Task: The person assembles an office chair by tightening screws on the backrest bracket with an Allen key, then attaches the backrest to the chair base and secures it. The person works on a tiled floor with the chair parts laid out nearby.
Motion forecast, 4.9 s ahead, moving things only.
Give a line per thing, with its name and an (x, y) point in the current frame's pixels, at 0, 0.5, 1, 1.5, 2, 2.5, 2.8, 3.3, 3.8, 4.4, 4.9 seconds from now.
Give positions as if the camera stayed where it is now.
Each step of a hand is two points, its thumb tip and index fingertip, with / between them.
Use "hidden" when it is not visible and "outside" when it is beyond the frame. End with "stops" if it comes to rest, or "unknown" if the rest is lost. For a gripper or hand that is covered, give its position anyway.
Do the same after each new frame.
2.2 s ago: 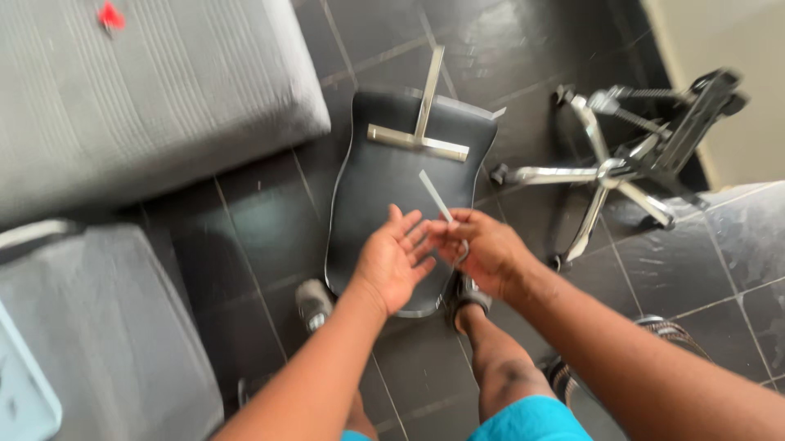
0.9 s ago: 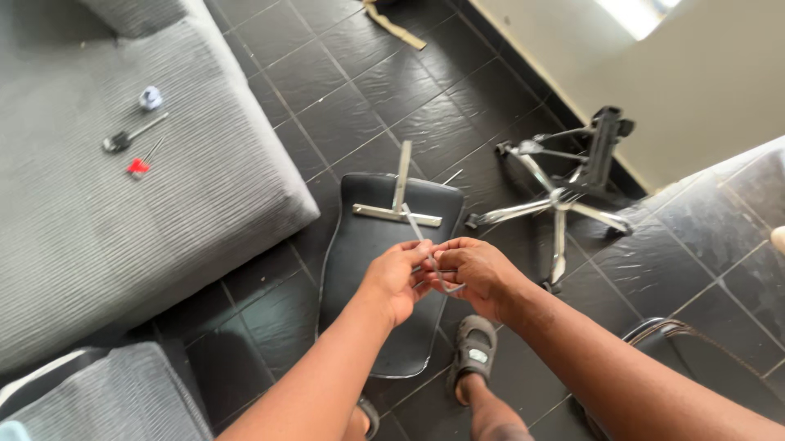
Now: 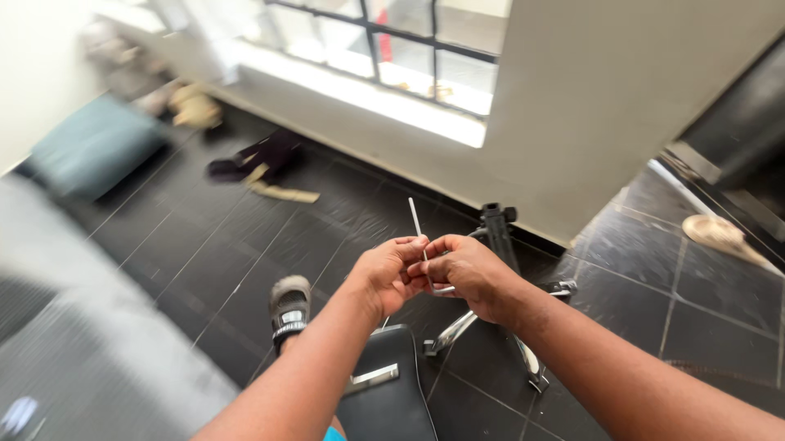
thin silver Allen key: (421, 239) (415, 188) (446, 206) (390, 338) (364, 421) outside outside outside outside outside outside
chrome wheeled chair base with seat mechanism: (500, 263) (500, 263) (500, 263) (500, 263) (500, 263) (500, 263) (500, 263) (500, 263) (500, 263) (500, 263) (595, 375)
left hand: (421, 236)/(423, 240) (415, 194)/(413, 202) (439, 207)/(438, 213) (388, 336)/(382, 343) (373, 419)/(361, 428) outside outside outside outside (593, 373)/(597, 407) (560, 361)/(571, 381)
right hand: (423, 265)/(421, 257) (392, 203)/(397, 196) (417, 214)/(426, 209) (368, 337)/(376, 335) (349, 406)/(361, 405) outside outside outside outside outside outside

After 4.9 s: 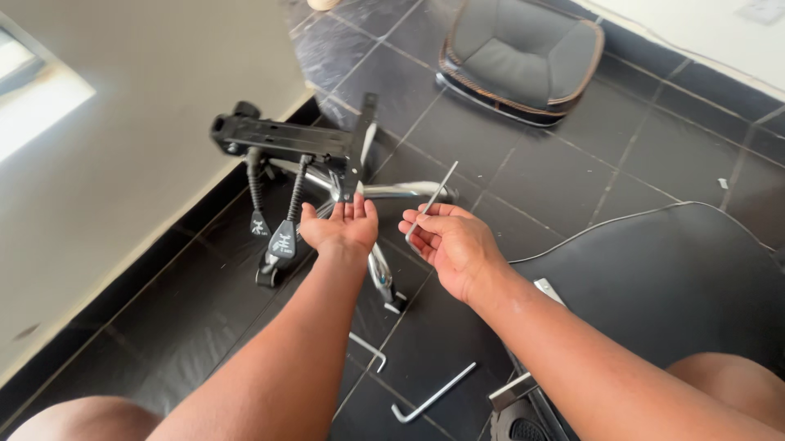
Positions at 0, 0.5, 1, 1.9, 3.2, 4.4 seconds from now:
black chair backrest with chrome bracket: (650, 300) (650, 300) (650, 300) (650, 300) (650, 300) (625, 298)
thin silver Allen key: (432, 201) (386, 338) outside outside outside (458, 347)
chrome wheeled chair base with seat mechanism: (337, 172) (327, 242) (315, 304) (311, 328) (331, 356) (331, 356)
left hand: (306, 208)/(344, 205) (248, 342)/(277, 313) (237, 422)/(243, 413) outside/(299, 430) outside (465, 353)/(470, 374)
right hand: (422, 218)/(421, 211) (383, 359)/(380, 345) outside outside outside (530, 331)/(517, 340)

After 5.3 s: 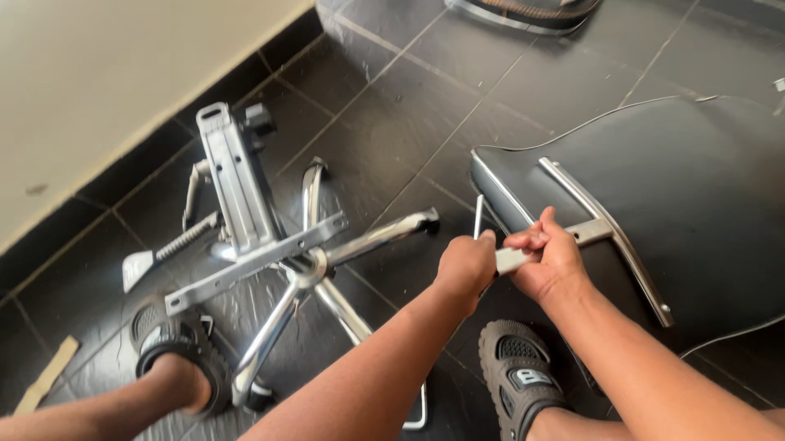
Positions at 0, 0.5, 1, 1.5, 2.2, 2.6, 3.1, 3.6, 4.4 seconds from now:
black chair backrest with chrome bracket: (656, 214) (655, 187) (614, 184) (624, 181) (604, 162) (599, 166) (588, 168) (584, 163) (632, 135)
thin silver Allen key: (477, 223) (443, 261) hidden hidden (157, 207) (81, 228) (218, 331) hidden hidden
chrome wheeled chair base with seat mechanism: (300, 260) (300, 260) (290, 268) (302, 261) (286, 289) (285, 289) (292, 283) (294, 289) (300, 302)
left hand: (488, 231)/(493, 256) (460, 178)/(454, 215) (318, 212)/(311, 281) (273, 284)/(228, 288) (173, 266)/(175, 225) (132, 273)/(102, 228) (240, 337)/(241, 333) (217, 280)/(227, 279) (496, 119)/(496, 157)
right hand: (552, 208)/(545, 227) (555, 157)/(555, 162) (503, 148)/(507, 154) (503, 148)/(510, 156) (525, 166)/(508, 177) (510, 171)/(505, 187) (512, 159)/(498, 180) (503, 165)/(496, 184) (566, 144)/(594, 149)

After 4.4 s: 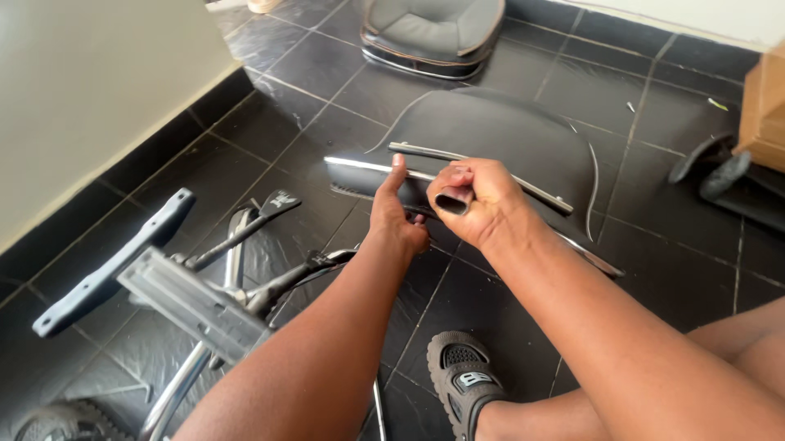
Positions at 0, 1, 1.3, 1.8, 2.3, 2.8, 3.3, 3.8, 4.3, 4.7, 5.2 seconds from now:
black chair backrest with chrome bracket: (491, 153) (475, 161) (472, 147) (436, 74) (276, 16) outside outside outside outside outside outside
left hand: (396, 152)/(409, 182) (389, 148)/(389, 161) (386, 141)/(386, 153) (250, 164)/(275, 155) outside/(34, 224) outside outside outside outside outside outside
right hand: (452, 165)/(471, 167) (542, 217)/(525, 259) (530, 220)/(498, 250) (531, 180)/(501, 196) (500, 147)/(478, 159) (352, 69)/(417, 168) (254, 45)/(298, 99) outside/(190, 15) outside/(170, 0) (214, 63)/(234, 137) (178, 73)/(229, 136)

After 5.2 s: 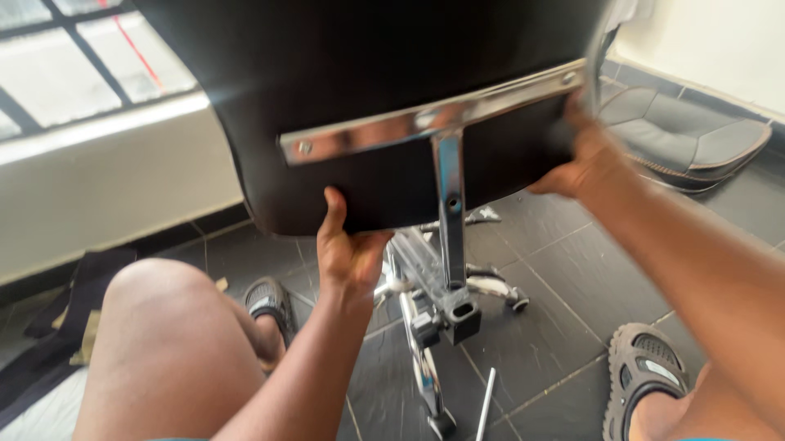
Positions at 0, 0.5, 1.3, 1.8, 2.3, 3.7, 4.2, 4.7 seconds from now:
black chair backrest with chrome bracket: (399, 74) (401, 81) (377, 89) (391, 88) (395, 94) (399, 113) (403, 112) (393, 127)
left hand: (327, 197)/(351, 179) (332, 204)/(354, 188) (335, 213)/(355, 202) (340, 214)/(354, 201) (342, 215)/(354, 199) (354, 216)/(357, 198) (355, 226)/(357, 206) (349, 243)/(351, 225)
right hand: (569, 87)/(538, 130) (551, 119)/(519, 153) (536, 113)/(514, 137) (541, 120)/(516, 146) (546, 127)/(515, 150) (547, 128)/(510, 145) (546, 139)/(512, 150) (537, 156)/(506, 168)

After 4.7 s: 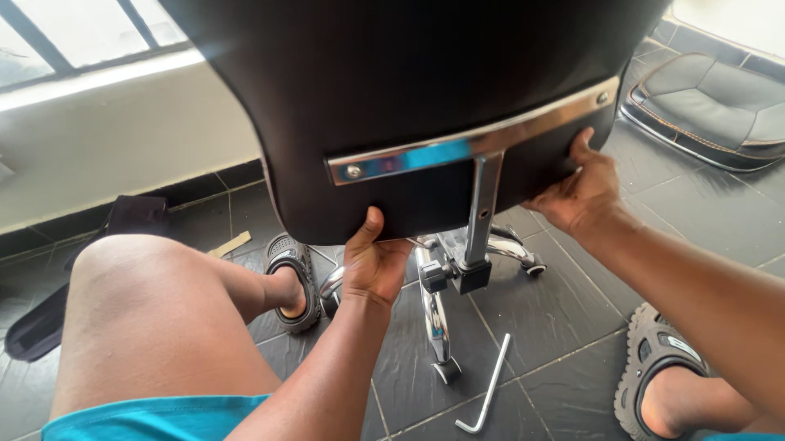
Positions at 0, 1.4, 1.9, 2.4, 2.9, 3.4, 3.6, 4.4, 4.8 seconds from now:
black chair backrest with chrome bracket: (429, 86) (442, 86) (441, 89) (432, 97) (423, 97) (423, 104) (417, 104) (411, 106) (420, 112)
thin silver Allen key: hidden (419, 249) (387, 303) (411, 311) (421, 304) (416, 305) (416, 309) (427, 306) (427, 304)
left hand: (374, 207)/(377, 190) (375, 207)/(384, 194) (402, 265)/(405, 286) (424, 267)/(424, 278) (427, 252)/(437, 284) (424, 256)/(432, 292) (422, 256)/(425, 285) (439, 257)/(436, 275) (436, 247)/(436, 264)
right hand: (586, 127)/(547, 140) (570, 151)/(525, 161) (571, 152)/(525, 163) (568, 153)/(522, 167) (567, 153)/(523, 164) (567, 153)/(526, 167) (567, 154)/(523, 168) (569, 156)/(528, 165) (561, 195)/(525, 227)

